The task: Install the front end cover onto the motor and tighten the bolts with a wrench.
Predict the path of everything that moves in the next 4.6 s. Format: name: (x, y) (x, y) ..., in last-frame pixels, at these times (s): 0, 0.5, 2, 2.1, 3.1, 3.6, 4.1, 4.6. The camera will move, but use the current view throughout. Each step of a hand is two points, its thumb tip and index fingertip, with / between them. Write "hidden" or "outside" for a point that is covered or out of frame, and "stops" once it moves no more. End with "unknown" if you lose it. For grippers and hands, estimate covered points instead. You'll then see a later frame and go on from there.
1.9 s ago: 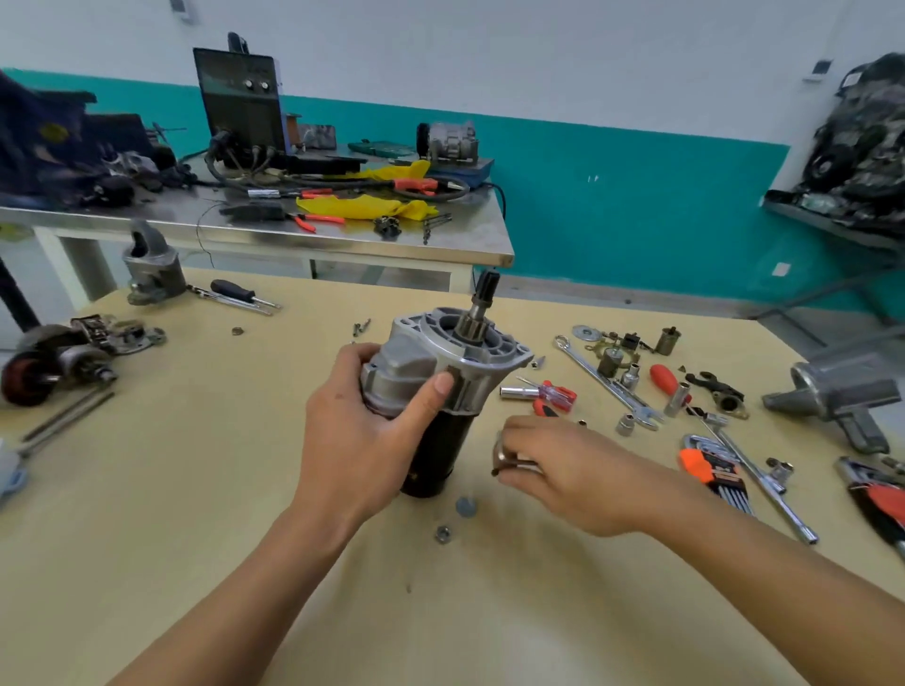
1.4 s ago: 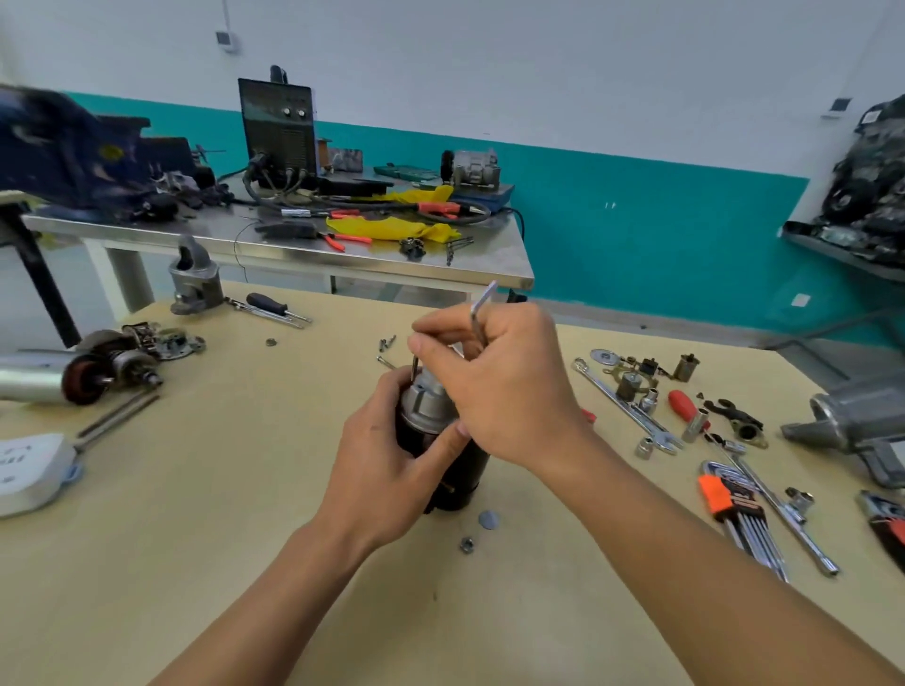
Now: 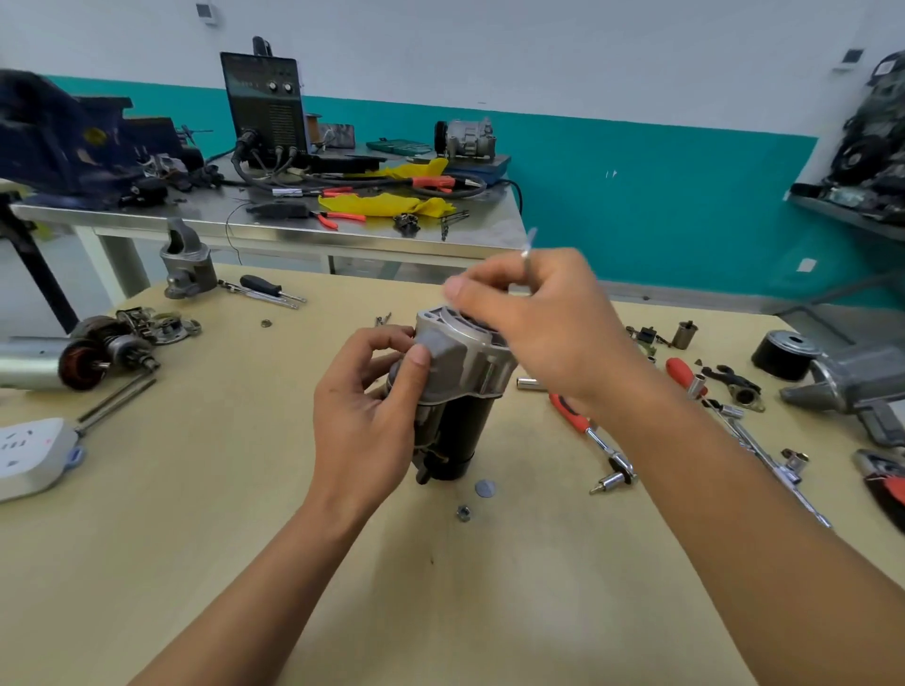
black starter motor with silver end cover: (450, 389) (466, 385) (474, 385) stops
silver L-shaped hex key: (527, 266) (586, 304) (599, 339) (597, 313) (546, 279) (536, 285) (531, 293) (532, 292)
left hand: (419, 346)/(419, 351) (405, 341)/(413, 333) (404, 348)/(409, 337) (417, 349)/(412, 340) (409, 350)/(415, 347) (405, 353)/(409, 347) (400, 352)/(411, 343) (412, 350)/(408, 340)
right hand: (441, 280)/(441, 296) (569, 231)/(533, 269) (608, 290)/(580, 312) (613, 257)/(583, 279) (564, 222)/(530, 249) (546, 228)/(517, 257) stops

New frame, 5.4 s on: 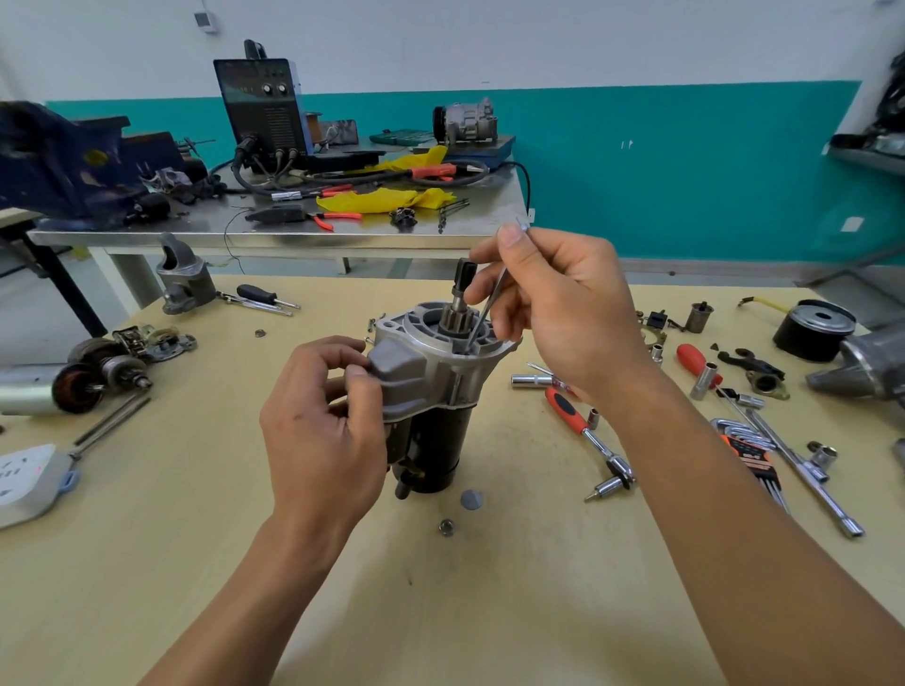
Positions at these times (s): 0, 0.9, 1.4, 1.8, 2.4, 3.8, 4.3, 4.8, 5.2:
silver L-shaped hex key: (492, 293) (493, 295) (494, 293) (494, 288) (490, 283) (497, 284) (492, 252) (496, 276) (477, 295)
left hand: (353, 367)/(368, 359) (365, 369)/(368, 364) (359, 372)/(368, 364) (379, 313)/(393, 309) (481, 323)/(480, 317) (492, 326)/(488, 326) (488, 322)/(484, 330) (489, 330)/(488, 336) (487, 320)/(488, 332)
right hand: (504, 224)/(471, 258) (504, 223)/(473, 258) (512, 240)/(472, 259) (505, 245)/(476, 267) (493, 249)/(469, 261) (492, 222)/(499, 240) (472, 242)/(486, 214) (492, 226)/(483, 234) (480, 223)/(477, 208)

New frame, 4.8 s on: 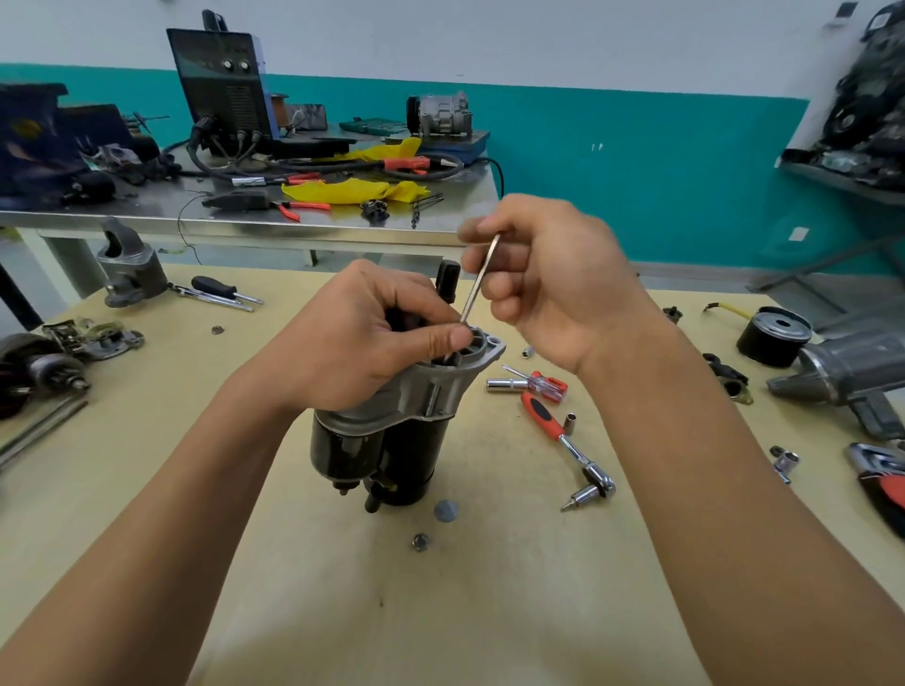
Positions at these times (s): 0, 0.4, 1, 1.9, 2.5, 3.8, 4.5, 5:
silver L-shaped hex key: (479, 280) (459, 301) (470, 287) (457, 273) (463, 262) (460, 284) (463, 319) (482, 314)
left hand: (472, 338)/(470, 344) (470, 328)/(470, 340) (461, 335)/(462, 344) (458, 319)/(472, 337) (453, 308)/(470, 324) (466, 325)/(474, 346) (502, 368)/(447, 282) (510, 368)/(461, 290)
right hand: (476, 227)/(466, 234) (465, 224)/(461, 207) (504, 227)/(486, 228) (463, 210)/(438, 226) (463, 274)/(436, 265) (423, 211)/(501, 268) (451, 196)/(464, 293) (483, 178)/(496, 282)

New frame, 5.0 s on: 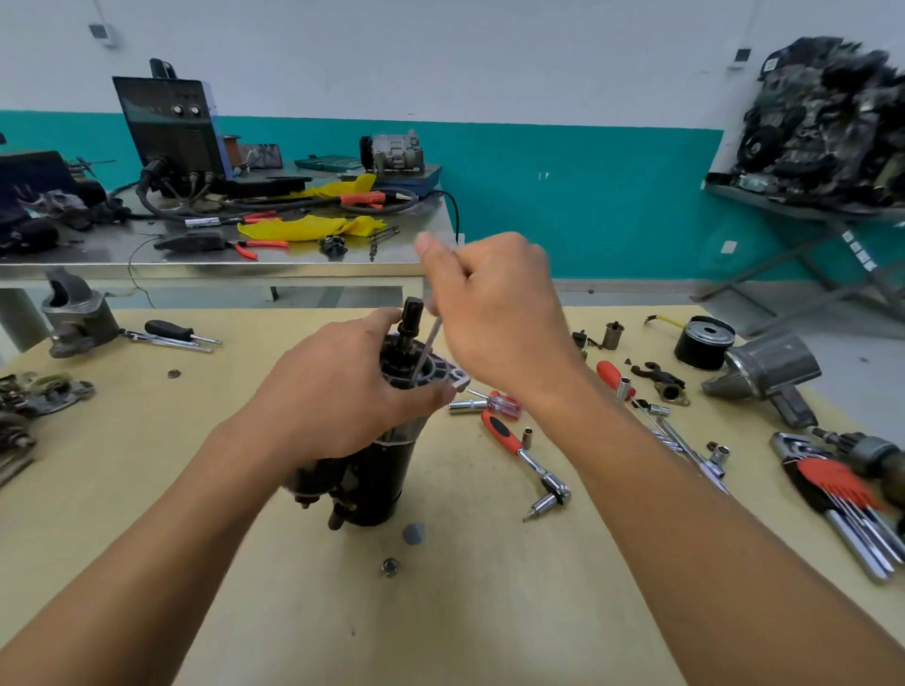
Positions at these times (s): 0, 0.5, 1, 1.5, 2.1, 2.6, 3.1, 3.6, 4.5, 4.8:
black starter motor with silver end cover: (375, 438) (365, 437) (366, 432) (365, 432) (364, 431) (367, 433) (368, 431) (366, 432) (357, 431) (351, 435)
silver L-shaped hex key: (428, 344) (454, 372) (427, 361) (438, 340) (427, 347) (432, 357) (427, 370) (443, 346) (401, 353) (399, 362)
left hand: (458, 391)/(413, 321) (429, 445)/(433, 326) (427, 395)/(431, 348) (439, 398)/(420, 383) (431, 395)/(418, 373) (429, 402)/(429, 376) (435, 393)/(429, 372) (435, 399)/(429, 377) (413, 403)/(408, 381) (415, 402)/(405, 367)
right hand: (420, 225)/(439, 315) (452, 278)/(459, 344) (385, 302)/(422, 353) (418, 273)/(441, 318) (423, 298)/(450, 321) (444, 308)/(405, 329) (404, 254)/(448, 314) (456, 310)/(417, 310) (415, 347)/(367, 377) (373, 385)/(383, 373)

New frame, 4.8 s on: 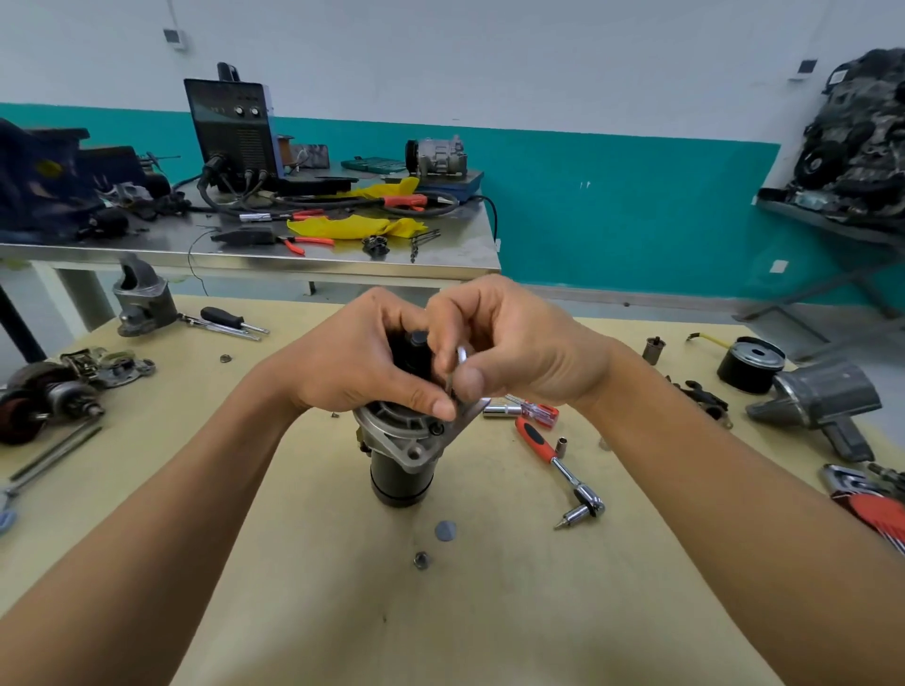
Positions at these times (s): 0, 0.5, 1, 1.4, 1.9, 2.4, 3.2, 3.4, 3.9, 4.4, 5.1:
black starter motor with silver end cover: (404, 427) (406, 429) (409, 427) (406, 427) (412, 421) (410, 420) (389, 412) (401, 422) (378, 416) stops
silver L-shaped hex key: (458, 361) (455, 352) (466, 351) (466, 357) (492, 338) (492, 322) (459, 331) (482, 340) (451, 337) (462, 343) (429, 355)
left hand: (466, 401)/(458, 366) (468, 382)/(454, 364) (467, 381)/(451, 370) (463, 386)/(447, 374) (489, 365)/(467, 361) (491, 337)/(465, 344) (455, 358)/(441, 356) (478, 358)/(456, 359) (443, 372)/(431, 365) (455, 360)/(431, 357) (448, 378)/(423, 369)
right hand: (436, 381)/(439, 370) (437, 280)/(456, 326) (464, 316)/(428, 298) (484, 319)/(444, 325) (486, 291)/(501, 314) (502, 264)/(545, 284) (431, 292)/(474, 311) (479, 267)/(520, 284) (451, 301)/(442, 277) (475, 308)/(544, 342) (408, 319)/(465, 313)

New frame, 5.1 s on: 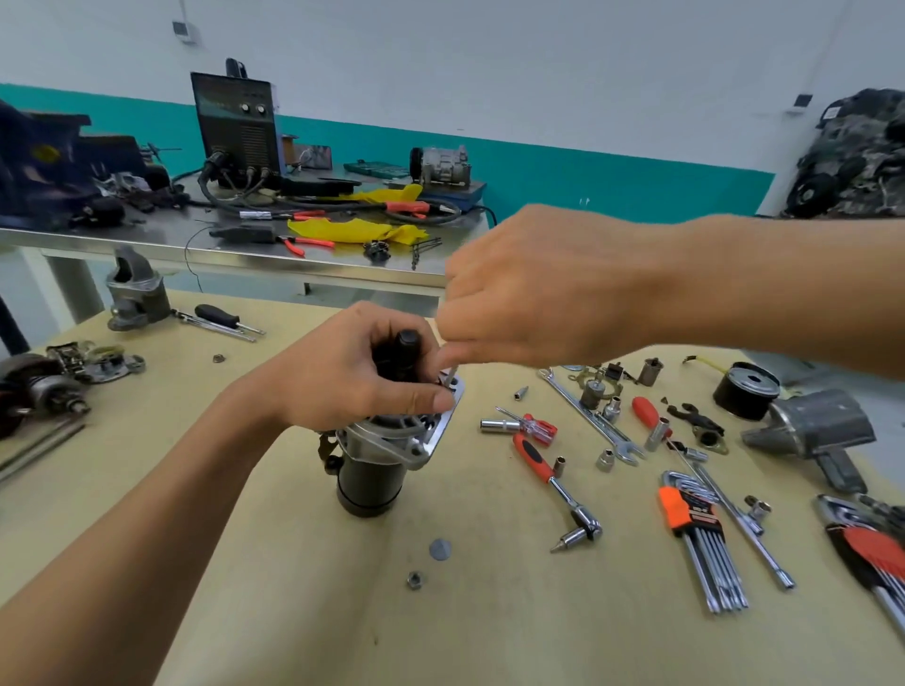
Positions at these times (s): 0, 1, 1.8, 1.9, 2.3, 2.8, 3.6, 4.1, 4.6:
silver L-shaped hex key: (443, 373) (459, 354) (461, 349) (449, 352) (447, 359) (440, 349) (426, 369) (410, 362) (394, 356)
left hand: (458, 396)/(431, 385) (457, 393)/(437, 385) (457, 391)/(438, 383) (455, 387)/(434, 378) (443, 395)/(433, 384) (437, 387)/(426, 378) (430, 386)/(423, 374) unknown
right hand: (424, 336)/(481, 332) (453, 348)/(487, 321) (463, 329)/(486, 308) (444, 318)/(517, 339) (451, 379)/(442, 329) (411, 310)/(446, 321) (397, 329)/(423, 337) unknown

